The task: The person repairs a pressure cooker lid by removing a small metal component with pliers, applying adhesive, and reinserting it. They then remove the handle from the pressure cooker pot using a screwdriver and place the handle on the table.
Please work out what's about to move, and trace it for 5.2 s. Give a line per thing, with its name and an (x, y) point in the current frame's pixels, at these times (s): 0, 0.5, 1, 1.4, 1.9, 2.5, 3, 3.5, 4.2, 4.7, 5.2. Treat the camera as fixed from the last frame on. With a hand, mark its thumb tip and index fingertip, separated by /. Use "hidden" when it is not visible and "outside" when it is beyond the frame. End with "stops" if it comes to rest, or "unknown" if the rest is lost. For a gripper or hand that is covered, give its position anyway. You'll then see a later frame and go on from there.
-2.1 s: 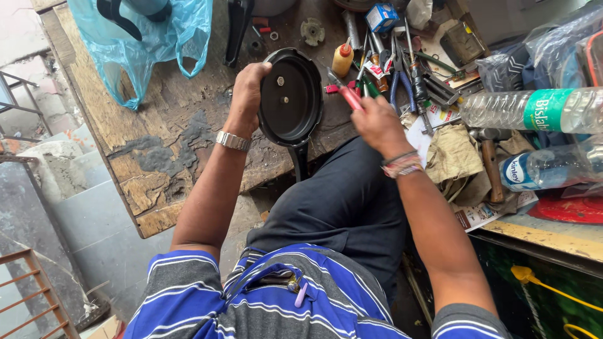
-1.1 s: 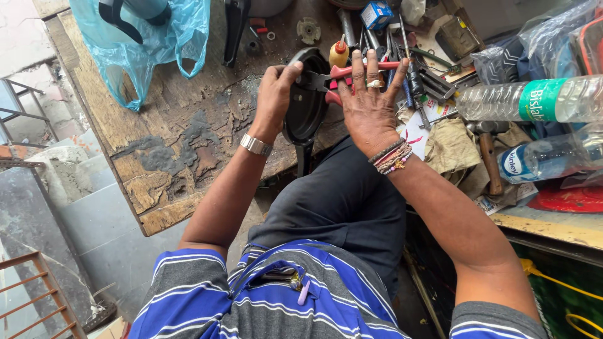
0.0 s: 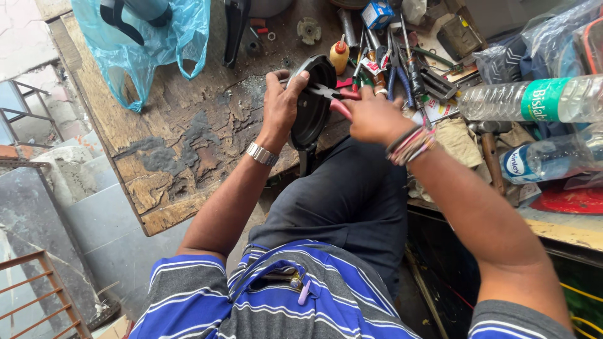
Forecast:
black pressure cooker lid: (312, 102) (313, 101) (312, 102) (312, 102) (313, 105) (317, 106) (318, 106) (320, 107) (318, 111) (315, 116) (243, 77)
red-handled pliers: (339, 98) (342, 89) (337, 103) (343, 92) (339, 108) (347, 98) (347, 99) (351, 96) (349, 105) (354, 122) (327, 107)
left hand: (303, 75)/(286, 73) (306, 75)/(284, 69) (303, 77)/(287, 76) (305, 76)/(286, 71) (306, 79)/(291, 78) (313, 81)/(295, 74) (311, 80)/(294, 78) (314, 82)/(297, 80) (311, 89)/(297, 87) (293, 90)/(291, 92) (196, 64)/(210, 76)
right hand: (353, 121)/(345, 103) (353, 103)/(348, 80) (350, 129)/(338, 109) (354, 109)/(351, 93) (351, 134)/(338, 109) (353, 116)/(349, 104) (355, 119)/(346, 103) (356, 108)/(354, 95) (358, 129)/(346, 117) (361, 148)/(352, 124) (330, 127)/(340, 117)

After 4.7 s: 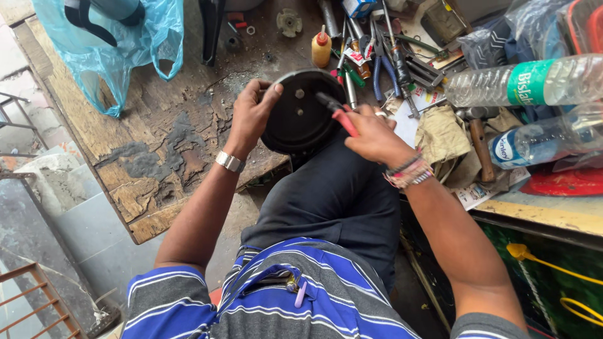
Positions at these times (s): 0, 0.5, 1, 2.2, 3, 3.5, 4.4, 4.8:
black pressure cooker lid: (301, 111) (223, 73) (234, 66) (198, 64) (115, 64) stops
red-handled pliers: (341, 115) (313, 100) (311, 88) stops
aluminium pressure cooker pot: (245, 3) (245, 3) (245, 3) (245, 3) (245, 3) (245, 3) outside (244, 28)
black pot handle: (211, 30) (211, 30) (211, 30) (211, 30) (211, 30) (211, 12) (232, 52) (265, 109)
white and red cloth bag: hidden hidden hidden hidden hidden hidden outside (258, 33)
left hand: (277, 86)/(275, 88) (174, 64)/(190, 75) (185, 58)/(203, 62) (267, 103)/(263, 99) (139, 97)/(83, 109) (223, 49)/(195, 21) (259, 74)/(246, 64) (286, 120)/(272, 114)
right hand: (350, 141)/(340, 117) (317, 122)/(328, 110) (292, 120)/(301, 91) (279, 142)/(282, 105) (278, 137)/(275, 128) (280, 132)/(276, 126) (282, 125)/(279, 118) (299, 106)/(297, 97)

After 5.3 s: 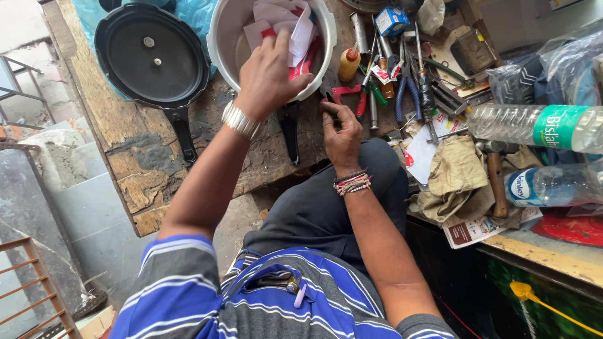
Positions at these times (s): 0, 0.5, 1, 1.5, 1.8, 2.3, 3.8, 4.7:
aluminium pressure cooker pot: (272, 45) (272, 45) (272, 45) (276, 36) (274, 17) (274, 22) (274, 21) (277, 27)
black pot handle: (289, 134) (289, 134) (289, 134) (294, 123) (296, 104) (305, 92) (304, 96) (306, 101)
white and red cloth bag: (283, 33) (280, 35) (164, 36) (168, 42) stops
black-handled screwdriver: (421, 74) (421, 74) (421, 74) (421, 74) (421, 74) (421, 74) (411, 112) (322, 147)
left hand: (307, 81)/(281, 34) (284, 58)/(289, 46) (220, 87)/(224, 65) (265, 82)/(262, 89) (271, 68)/(269, 60) (280, 83)/(279, 60) (277, 65)/(306, 65) (278, 74)/(309, 72)
right hand: (325, 112)/(324, 103) (324, 114)/(324, 108) (318, 119)/(318, 113) (321, 118)/(321, 111) (313, 120)/(309, 113) (312, 118)/(319, 99) (417, 145)/(420, 125) (325, 160)/(320, 155)

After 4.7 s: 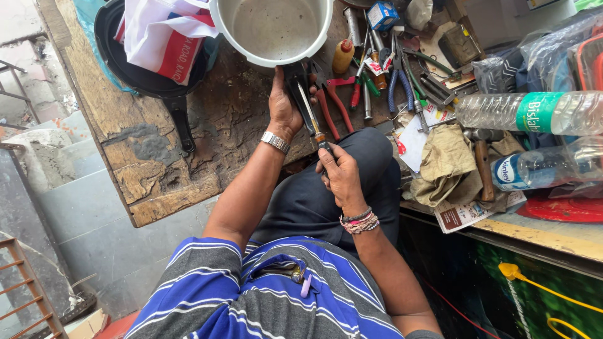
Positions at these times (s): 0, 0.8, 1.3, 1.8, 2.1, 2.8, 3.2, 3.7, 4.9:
black-handled screwdriver: (318, 136) (323, 126) (323, 127) (325, 126) (327, 125) (322, 127) stops
left hand: (274, 66)/(304, 66) (273, 54)/(304, 57) stops
right hand: (321, 150)/(315, 146) (336, 136)/(325, 129) (334, 137)/(324, 130) (337, 134)/(329, 127) (340, 135)/(331, 127) (335, 136)/(325, 130) (330, 138)/(320, 130) (331, 138)/(320, 130) (326, 137)/(335, 116)

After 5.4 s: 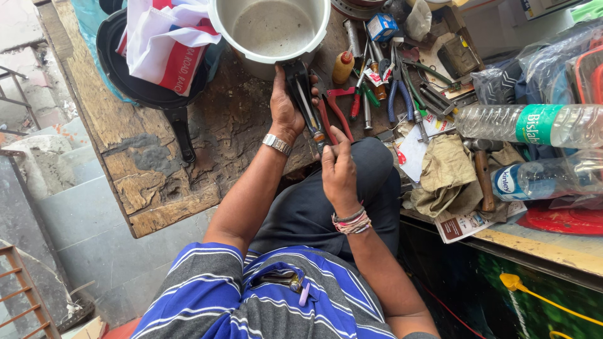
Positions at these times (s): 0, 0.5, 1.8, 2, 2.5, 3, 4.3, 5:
right hand: (325, 147)/(337, 125) (332, 142)/(327, 133) (328, 145)/(323, 142) (329, 145)/(323, 141) (328, 143)/(324, 140) (329, 143)/(325, 140) (326, 142)/(335, 129) (321, 149)/(341, 131)

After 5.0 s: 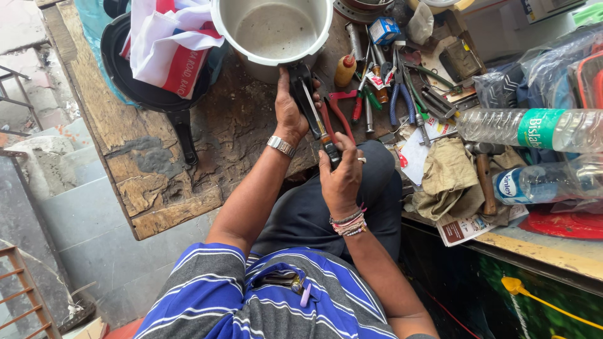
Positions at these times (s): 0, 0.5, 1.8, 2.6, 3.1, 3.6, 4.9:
black pot handle: (304, 98) (304, 99) (296, 111) (315, 109) (264, 95) (241, 119) (216, 112)
black-handled screwdriver: (325, 138) (326, 138) (397, 86) stops
left hand: (279, 69)/(307, 73) (278, 70)/(307, 71) (277, 97)/(282, 80) (325, 128)/(319, 86) (285, 105)/(262, 74) (224, 84)/(242, 89) (297, 75)/(278, 48)
right hand: (323, 152)/(343, 134) (322, 150)/(347, 129) (329, 111)/(326, 106) (324, 114)/(310, 112) (324, 120)/(313, 103) (320, 115)/(325, 98) (307, 119)/(314, 107)

